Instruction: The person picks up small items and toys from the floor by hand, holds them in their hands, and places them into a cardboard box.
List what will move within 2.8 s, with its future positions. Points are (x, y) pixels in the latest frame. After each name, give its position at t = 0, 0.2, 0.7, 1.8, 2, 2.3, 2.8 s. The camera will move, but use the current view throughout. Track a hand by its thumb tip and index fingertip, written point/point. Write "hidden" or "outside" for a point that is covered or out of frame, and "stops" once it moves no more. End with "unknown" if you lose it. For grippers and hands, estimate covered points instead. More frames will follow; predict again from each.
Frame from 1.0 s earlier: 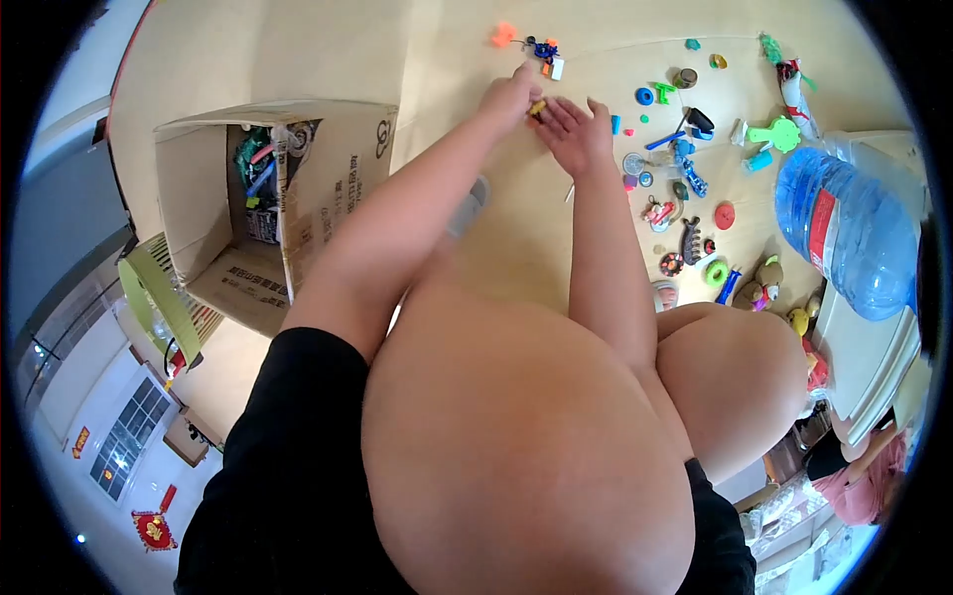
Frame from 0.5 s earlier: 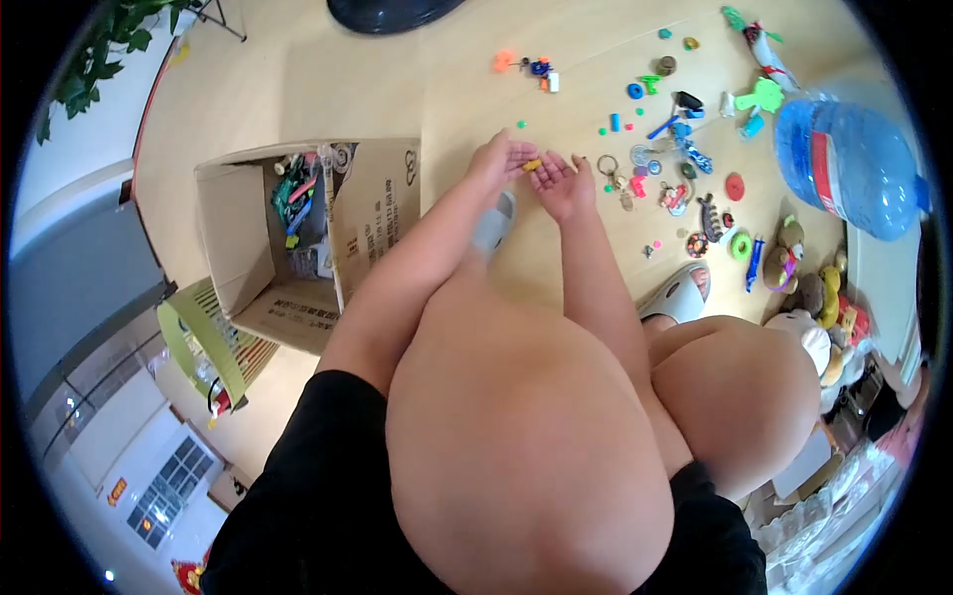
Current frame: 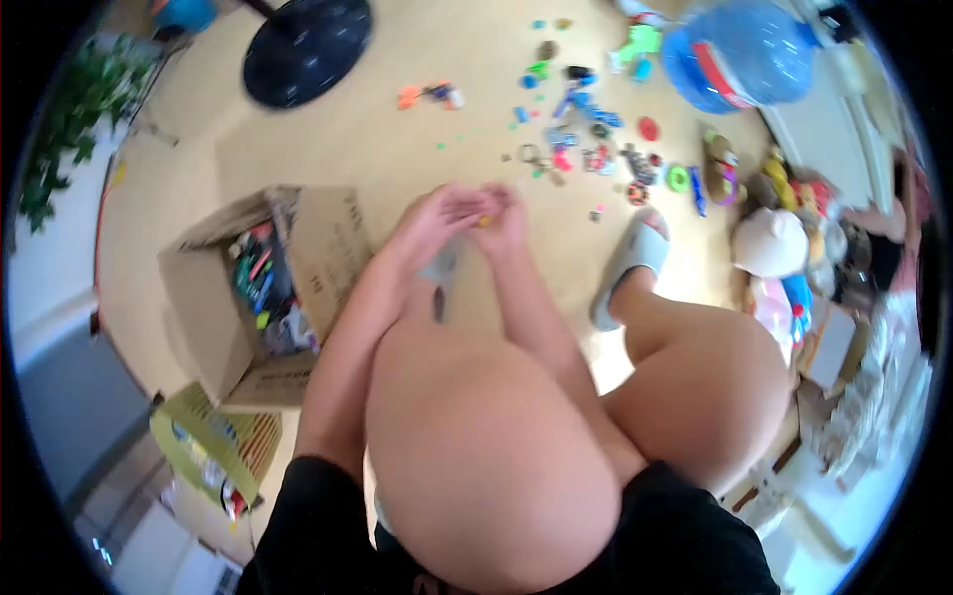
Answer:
bunch of small yellow, orange and black toy pieces: (485, 222) (469, 215) (407, 297) (329, 417) (326, 423) (318, 418) (327, 389)
left hand: (450, 183)/(480, 198) (436, 178)/(467, 189) (312, 324)/(350, 311) (262, 397)/(289, 407) (262, 395)/(295, 393) (266, 386)/(298, 384) (262, 391)/(296, 373)
right hand: (499, 184)/(490, 190) (497, 169)/(479, 174) (418, 255)/(390, 261) (314, 395)/(312, 405) (311, 399)/(309, 410) (306, 404)/(300, 401) (302, 384)/(296, 363)

